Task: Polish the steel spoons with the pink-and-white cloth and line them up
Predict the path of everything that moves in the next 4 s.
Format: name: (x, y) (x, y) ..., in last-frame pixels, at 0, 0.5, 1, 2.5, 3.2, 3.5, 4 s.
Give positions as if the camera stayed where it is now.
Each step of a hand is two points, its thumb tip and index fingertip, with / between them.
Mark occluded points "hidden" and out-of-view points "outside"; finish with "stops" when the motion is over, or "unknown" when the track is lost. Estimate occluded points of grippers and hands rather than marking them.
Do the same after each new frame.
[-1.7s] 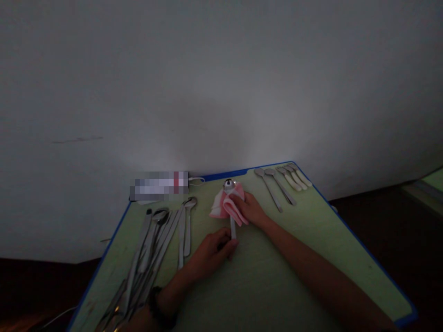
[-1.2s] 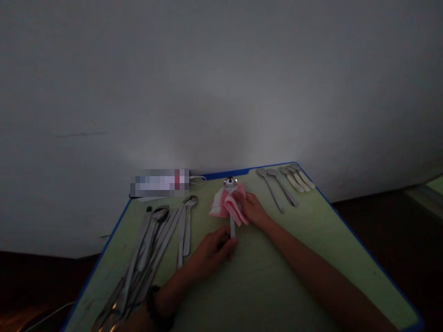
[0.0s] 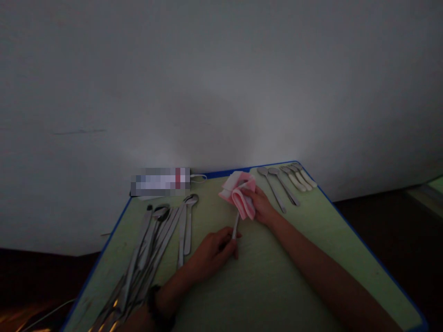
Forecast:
left hand: (236, 242)/(242, 240) (234, 242)/(240, 240) (233, 241)/(233, 253) (236, 243)/(232, 261) (235, 238)/(238, 240) (237, 245)/(234, 254) (233, 233)/(236, 240)
right hand: (243, 191)/(242, 188) (241, 193)/(241, 190) (245, 185)/(240, 188) (246, 183)/(242, 186) (240, 191)/(237, 193) (248, 182)/(244, 186) (244, 190)/(241, 191)

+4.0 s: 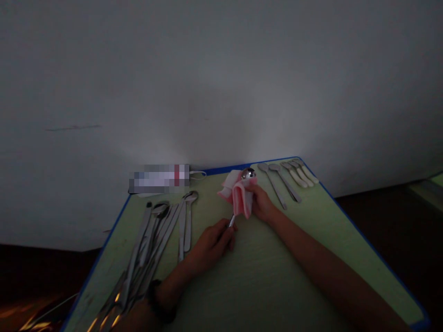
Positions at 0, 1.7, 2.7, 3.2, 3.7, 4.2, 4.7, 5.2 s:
pink-and-white cloth: (237, 192) (240, 190) (239, 200) (242, 230) (271, 208) (266, 222) (266, 216) (264, 218)
steel spoon: (239, 200) (240, 209) (241, 197) (235, 220) (237, 207) (240, 219) (244, 210) (247, 212)
left hand: (234, 229)/(236, 235) (236, 243)/(229, 251) (231, 225)/(231, 230) (216, 213)/(224, 228) (217, 214)/(222, 237) (225, 227)/(228, 234) (220, 218)/(234, 229) (228, 226)/(231, 212)
right hand: (244, 186)/(241, 187) (247, 179)/(242, 180) (243, 187)/(239, 198) (228, 228)/(239, 232) (259, 206)/(270, 211) (250, 220)/(265, 223) (251, 217)/(263, 215) (249, 219)/(258, 216)

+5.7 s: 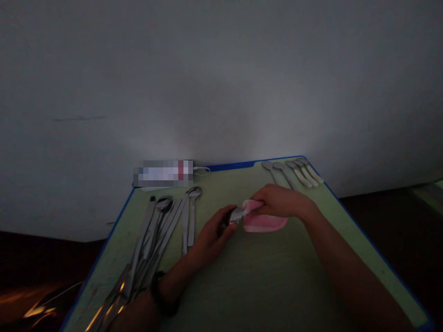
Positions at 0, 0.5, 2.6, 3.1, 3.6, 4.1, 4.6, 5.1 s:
pink-and-white cloth: (262, 219) (255, 228) (279, 210) (261, 211) (282, 210) (265, 216) (265, 218) (265, 209)
steel spoon: (253, 210) (246, 218) (238, 198) (241, 194) (251, 196) (248, 199) (247, 199) (240, 192)
left hand: (235, 225)/(236, 209) (238, 226)/(237, 216) (221, 197)/(218, 210) (234, 184)/(224, 207) (235, 215)/(235, 190) (235, 213)/(246, 193) (240, 217)/(249, 195) (224, 189)/(223, 200)
right hand: (250, 217)/(259, 216) (243, 222)/(249, 222) (263, 204)/(266, 208) (250, 202)/(251, 206) (266, 202)/(266, 205) (250, 207)/(255, 211) (249, 210)/(254, 214) (254, 200)/(256, 205)

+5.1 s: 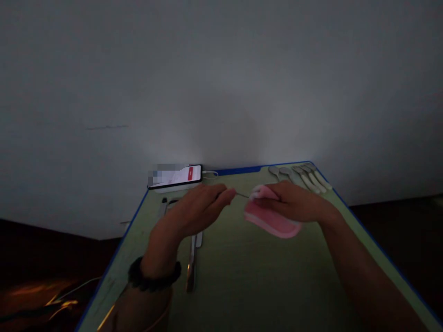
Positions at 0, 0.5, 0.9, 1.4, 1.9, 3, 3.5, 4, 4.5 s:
pink-and-white cloth: (271, 215) (255, 219) (256, 179) (260, 175) (255, 185) (256, 232) (270, 213) (273, 203) (259, 206)
steel spoon: (246, 196) (248, 202) (260, 182) (255, 192) (243, 187) (238, 212) (244, 206) (228, 193) (250, 177)
left hand: (231, 194)/(230, 204) (240, 201)/(237, 211) (235, 210)/(231, 223) (252, 218)/(239, 236) (226, 195)/(225, 204) (234, 215)/(226, 225) (227, 208)/(226, 221) (213, 196)/(211, 209) (240, 189)/(240, 201)
right hand: (260, 205)/(262, 210) (250, 205)/(249, 207) (265, 166)/(252, 170) (273, 164)/(265, 164) (258, 182)/(256, 177) (245, 224)/(250, 226) (261, 204)/(254, 205) (265, 194)/(268, 196) (249, 183)/(243, 189)

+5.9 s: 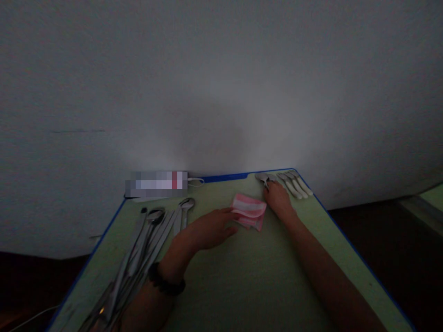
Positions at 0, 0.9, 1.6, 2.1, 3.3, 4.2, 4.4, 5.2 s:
pink-and-white cloth: (248, 211) (248, 211) (248, 211) (248, 211) (242, 213) (233, 195) stops
steel spoon: (270, 187) (288, 174) (284, 189) (281, 192) (281, 196) stops
steel spoon: (148, 239) (148, 239) (148, 239) (148, 239) hidden (139, 244) (140, 248) (125, 235)
left hand: (237, 230)/(244, 220) (237, 230)/(244, 219) (238, 231)/(244, 220) (237, 231)/(244, 220) (210, 216)/(211, 219) (154, 233)/(148, 237) (153, 238)/(148, 244) (142, 228)/(135, 234)
right hand: (266, 189)/(266, 187) (285, 175)/(285, 175) (279, 187)/(279, 185) (277, 189)/(277, 187) (238, 216)/(239, 201) (215, 204)/(220, 201) (216, 203)/(221, 202) (218, 203)/(221, 202)

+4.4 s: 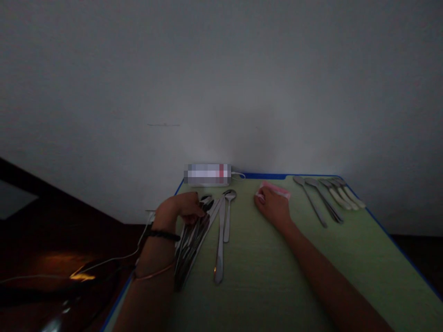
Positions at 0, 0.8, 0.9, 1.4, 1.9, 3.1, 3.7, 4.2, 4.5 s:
pink-and-white cloth: (275, 192) (274, 192) (274, 193) (274, 193) (274, 193) (275, 191) (274, 193) (281, 205) (296, 179)
steel spoon: (199, 220) (193, 207) (188, 210) (198, 219) hidden hidden (203, 218) (203, 218) hidden
steel spoon: (228, 215) (228, 215) (228, 215) (228, 215) (228, 215) (234, 216) (233, 218) (246, 203) (256, 191)
left hand: (205, 216)/(200, 220) (201, 205)/(195, 209) (197, 208)/(188, 211) (202, 211)/(201, 214) (226, 210)/(222, 209) (234, 216)/(228, 223) (238, 220)/(236, 213) unknown
right hand: (258, 197)/(261, 196) (260, 196)/(261, 196) (260, 196)/(261, 196) (260, 196)/(261, 197) (260, 197)/(261, 196) (260, 196)/(261, 196) (264, 199)/(263, 198) (295, 184)/(294, 188) (315, 161)/(310, 166)

